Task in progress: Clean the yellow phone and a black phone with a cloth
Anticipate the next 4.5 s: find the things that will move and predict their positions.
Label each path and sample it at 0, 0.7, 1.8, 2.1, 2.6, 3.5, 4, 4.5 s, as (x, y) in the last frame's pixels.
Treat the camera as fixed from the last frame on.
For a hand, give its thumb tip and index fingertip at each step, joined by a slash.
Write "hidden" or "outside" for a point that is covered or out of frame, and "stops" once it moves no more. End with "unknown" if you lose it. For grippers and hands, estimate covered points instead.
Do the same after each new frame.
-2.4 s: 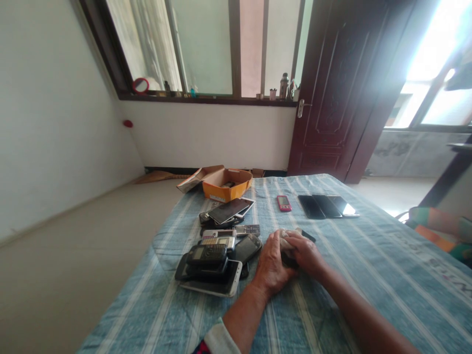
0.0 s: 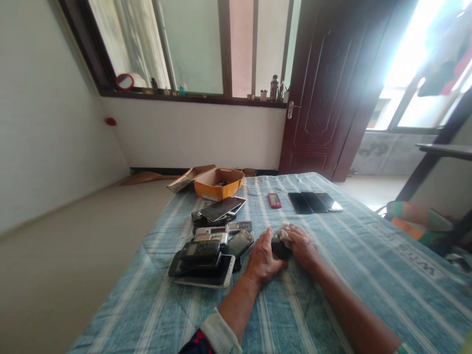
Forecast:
small grey-white cloth: (285, 235) (281, 244) (287, 239) (284, 234) (287, 229) (283, 232) (275, 231) (275, 237)
right hand: (293, 242)/(280, 237) (289, 254)/(276, 248) (293, 245)/(281, 240) (291, 244)/(279, 239) (293, 235)/(282, 230) (288, 241)/(275, 235) (283, 241)/(271, 236) (281, 245)/(272, 246)

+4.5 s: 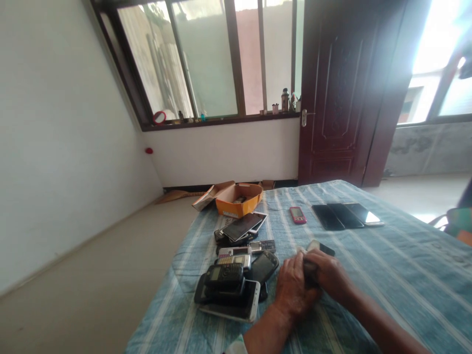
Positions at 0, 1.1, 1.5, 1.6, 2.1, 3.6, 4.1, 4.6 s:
small grey-white cloth: (305, 257) (308, 266) (310, 265) (310, 265) (309, 266) (308, 264) (307, 266) (312, 244)
left hand: (320, 291)/(305, 253) (318, 288)/(303, 254) (319, 288)/(310, 262) (319, 288)/(311, 265) (318, 289)/(312, 266) (319, 291)/(313, 272) (318, 287)/(300, 249) (317, 288)/(301, 247)
right hand: (312, 266)/(301, 268) (316, 270)/(315, 276) (314, 268)/(308, 266) (314, 267)/(306, 261) (316, 268)/(301, 257) (315, 273)/(309, 275) (312, 269)/(306, 275) (322, 253)/(310, 253)

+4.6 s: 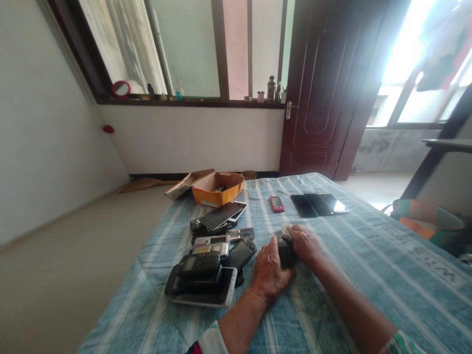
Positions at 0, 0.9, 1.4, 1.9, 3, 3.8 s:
small grey-white cloth: (288, 233) (280, 242) (281, 236) (287, 233) (293, 234) (295, 235)
right hand: (296, 241)/(286, 241) (284, 248)/(275, 250) (287, 240)/(278, 242) (300, 236)/(289, 232) (302, 240)/(293, 241) (304, 240)/(293, 238)

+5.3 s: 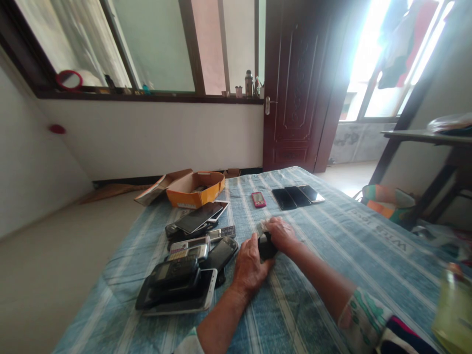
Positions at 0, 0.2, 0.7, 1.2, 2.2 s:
small grey-white cloth: (263, 230) (260, 233) (263, 231) (280, 229) (276, 232)
right hand: (272, 231)/(267, 233) (268, 234)/(263, 236) (271, 233)/(265, 236) (288, 234)/(281, 231) (282, 243)/(279, 244)

